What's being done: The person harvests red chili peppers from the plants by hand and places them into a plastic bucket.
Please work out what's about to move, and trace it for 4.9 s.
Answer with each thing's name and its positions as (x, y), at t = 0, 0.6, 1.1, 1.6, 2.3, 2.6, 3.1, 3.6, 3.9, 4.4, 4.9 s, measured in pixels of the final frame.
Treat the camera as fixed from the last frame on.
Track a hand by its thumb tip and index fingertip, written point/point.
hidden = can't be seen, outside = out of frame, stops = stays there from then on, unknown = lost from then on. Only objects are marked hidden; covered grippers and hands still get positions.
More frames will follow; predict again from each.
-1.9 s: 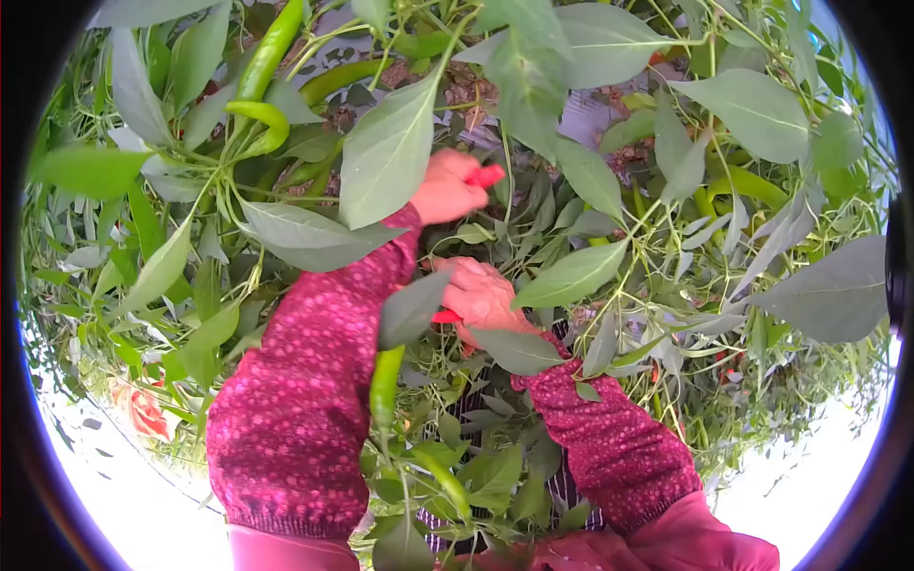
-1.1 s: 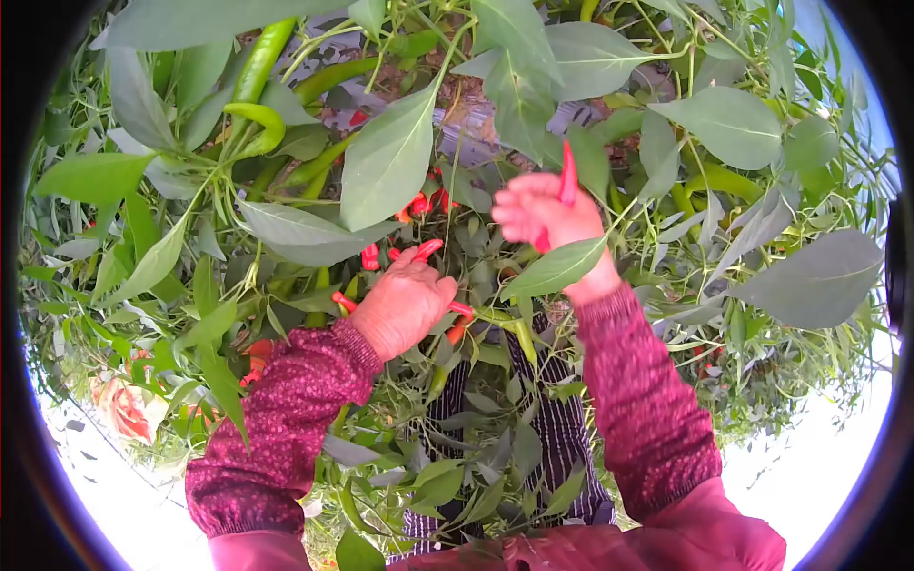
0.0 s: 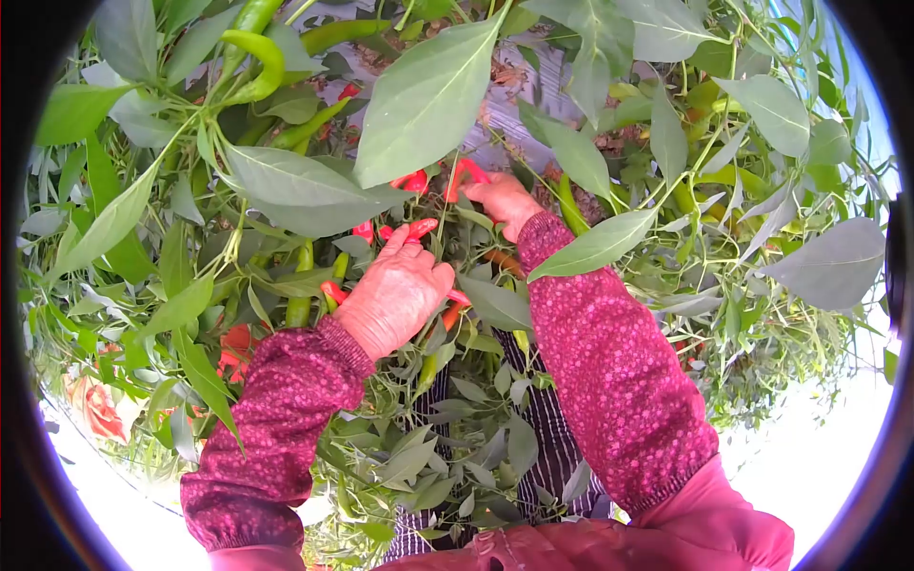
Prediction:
handful of red chili peppers: (403, 271) (398, 272) (404, 265) (525, 270) outside (176, 540) hidden hidden hidden hidden hidden
red chili pepper: (468, 171) (434, 130) (491, 158) (620, 189) outside (167, 533) hidden hidden hidden hidden hidden
long grass weed stalk: hidden hidden hidden hidden (83, 368) (83, 368) (83, 368) (163, 406) (256, 506) hidden hidden
left hand: (429, 289)/(430, 283) (427, 290)/(428, 284) (433, 287)/(427, 280) (558, 288)/(547, 241) outside (191, 555)/(172, 534) (180, 491)/(175, 469) (258, 479)/(257, 456) (337, 519)/(334, 513) (413, 528)/(415, 528) (390, 546)/(386, 537)
right hand: (463, 191)/(460, 186) (423, 135)/(429, 128) (457, 163)/(455, 144) (585, 219)/(578, 185) unknown

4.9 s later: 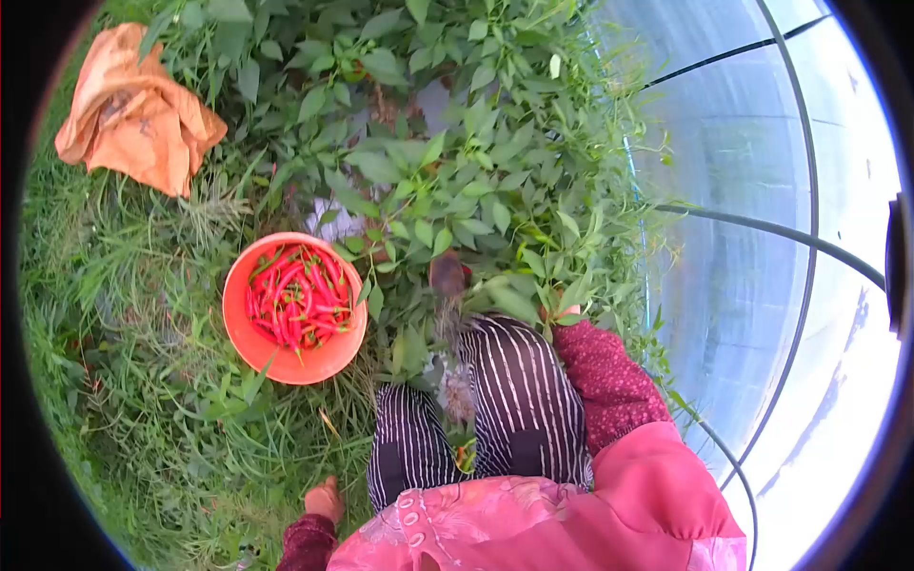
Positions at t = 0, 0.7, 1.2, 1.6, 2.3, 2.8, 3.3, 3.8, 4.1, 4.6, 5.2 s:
left hand: (338, 492)/(332, 484) (454, 114)/(457, 108) (501, 197)/(499, 163) (503, 187)/(499, 158) (512, 151)/(515, 148) (483, 142)/(488, 141) (494, 148)/(502, 148) (493, 149)/(505, 149) (494, 153)/(503, 154) (494, 141)/(504, 142) (497, 121)/(506, 124)
right hand: (540, 302)/(546, 293) (583, 305)/(572, 300) (520, 143)/(506, 139) (538, 126)/(531, 122) (495, 174)/(495, 176) (535, 147)/(531, 149) (524, 147)/(521, 149) (505, 138)/(505, 136) (505, 137)/(506, 135) (544, 115)/(537, 114) (524, 166)/(518, 168)

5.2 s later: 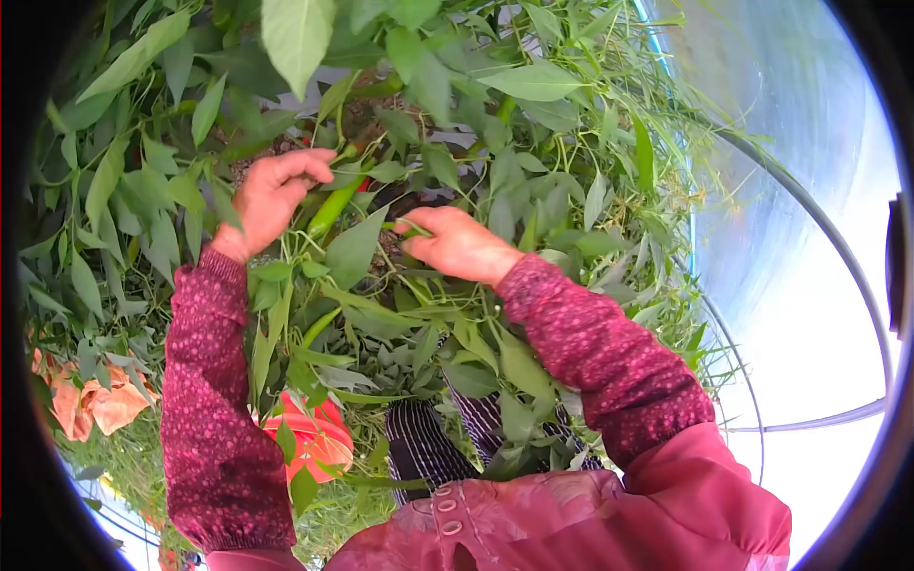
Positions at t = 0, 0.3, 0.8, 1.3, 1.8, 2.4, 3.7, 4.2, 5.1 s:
left hand: (309, 185)/(328, 176) (310, 187)/(328, 162) (425, 291)/(420, 252) (367, 287)/(365, 266) (369, 206)/(376, 199) (376, 226)/(377, 215) (421, 203)/(423, 196) (388, 204)/(400, 198) (361, 254)/(349, 232)
right hand: (407, 238)/(404, 227) (386, 241)/(378, 215) (409, 172)/(394, 160) (407, 211)/(409, 205) (396, 227)/(389, 215) (433, 193)/(403, 184) (428, 172)/(407, 155) (352, 225)/(324, 213) (344, 116)/(322, 96)

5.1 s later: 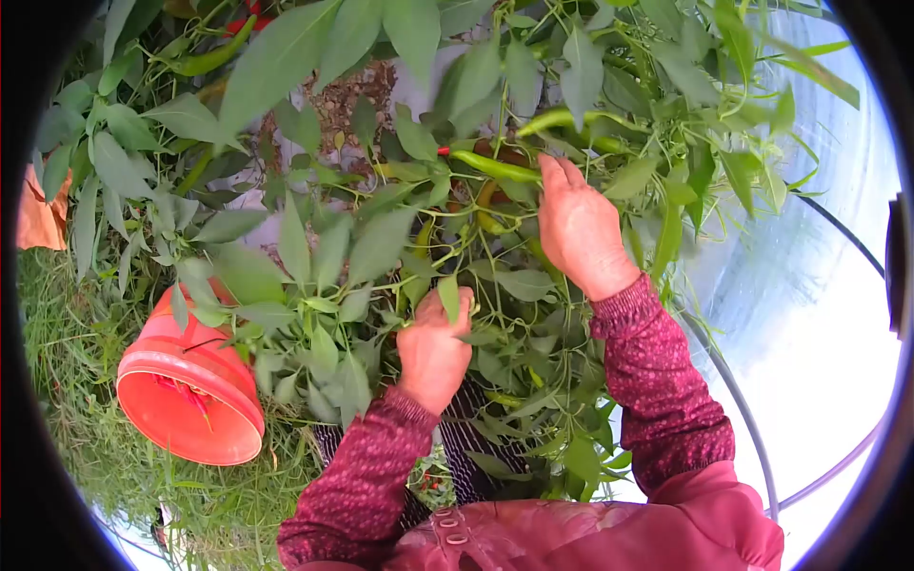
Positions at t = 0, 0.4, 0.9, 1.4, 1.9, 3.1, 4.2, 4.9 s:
small bunch of red chili peppers: hidden (294, 175) (351, 217) (378, 236) (378, 217) (465, 338) hidden hidden
left hand: (459, 316)/(469, 293) (432, 153)/(435, 133) (421, 241)/(417, 232) (440, 221)/(444, 199) (445, 216)/(449, 211) (481, 230)/(464, 138) (256, 391)/(243, 370) (178, 29)/(191, 17)
right hand: (557, 202)/(552, 163) (559, 233)/(555, 199) (558, 257)/(557, 218) (569, 251)/(572, 219) (565, 248)/(567, 211) (603, 43)/outside (467, 364)/(461, 352) (460, 378)/(437, 366)

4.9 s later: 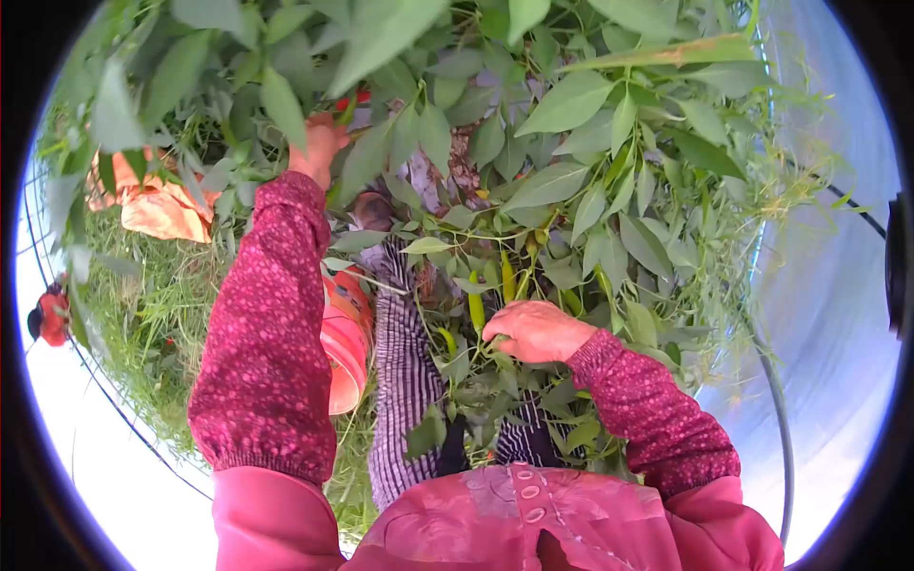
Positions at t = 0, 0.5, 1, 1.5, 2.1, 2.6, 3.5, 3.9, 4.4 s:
long red chili pepper: (350, 100) (377, 119) (374, 200) (340, 281) hidden hidden hidden hidden hidden
left hand: (326, 124)/(331, 112) (350, 106)/(355, 109) (357, 129)/(367, 139) (394, 197)/(382, 178) (392, 82)/(390, 78) (389, 76)/(384, 67) (406, 252)/(393, 202) (319, 355)/(312, 330) (214, 310)/(215, 305)
right hand: (503, 346)/(492, 338) (496, 338)/(480, 317) (384, 115)/(381, 88) outside (528, 17)/outside (580, 0)/outside (442, 265)/(443, 234) (357, 386)/(336, 338) (372, 348)/(369, 333)

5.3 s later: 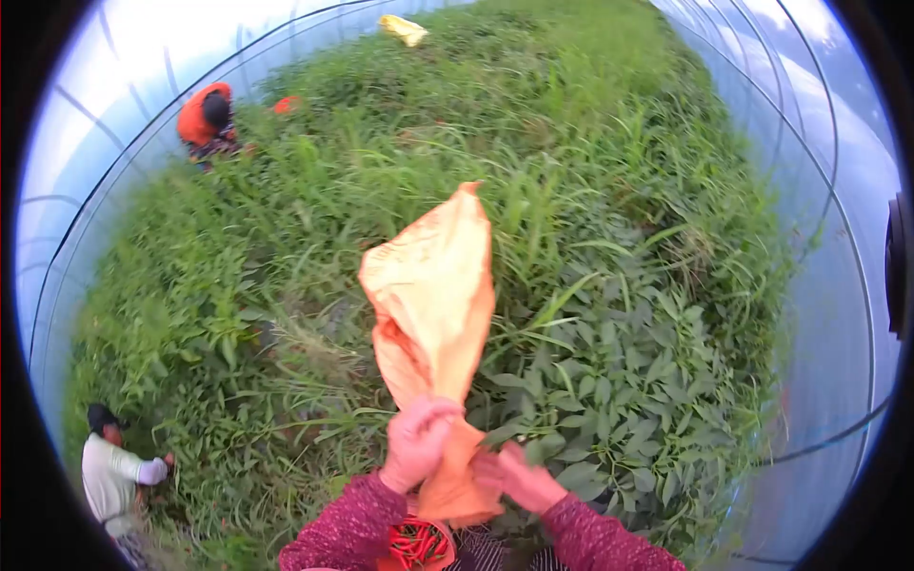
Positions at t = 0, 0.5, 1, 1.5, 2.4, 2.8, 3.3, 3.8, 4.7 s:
orange woven sack: (433, 321) (441, 389) (463, 424) (462, 479) (589, 68) (544, 128) stops
left hand: (445, 419)/(457, 412) (495, 542)/(507, 524) (478, 511)/(495, 496) (323, 550)/(333, 533) (531, 58)/(514, 44) (655, 368)/(654, 349) (540, 412)/(540, 412) (563, 413)/(560, 405) (577, 361)/(587, 340)
right hand: (503, 449)/(483, 442) (499, 423)/(475, 415) (496, 529)/(479, 518) (581, 511)/(557, 500) (689, 469)/(671, 460) (707, 359)/(711, 353) (623, 488)/(609, 485) (644, 541)/(636, 545) (621, 563)/(620, 564)

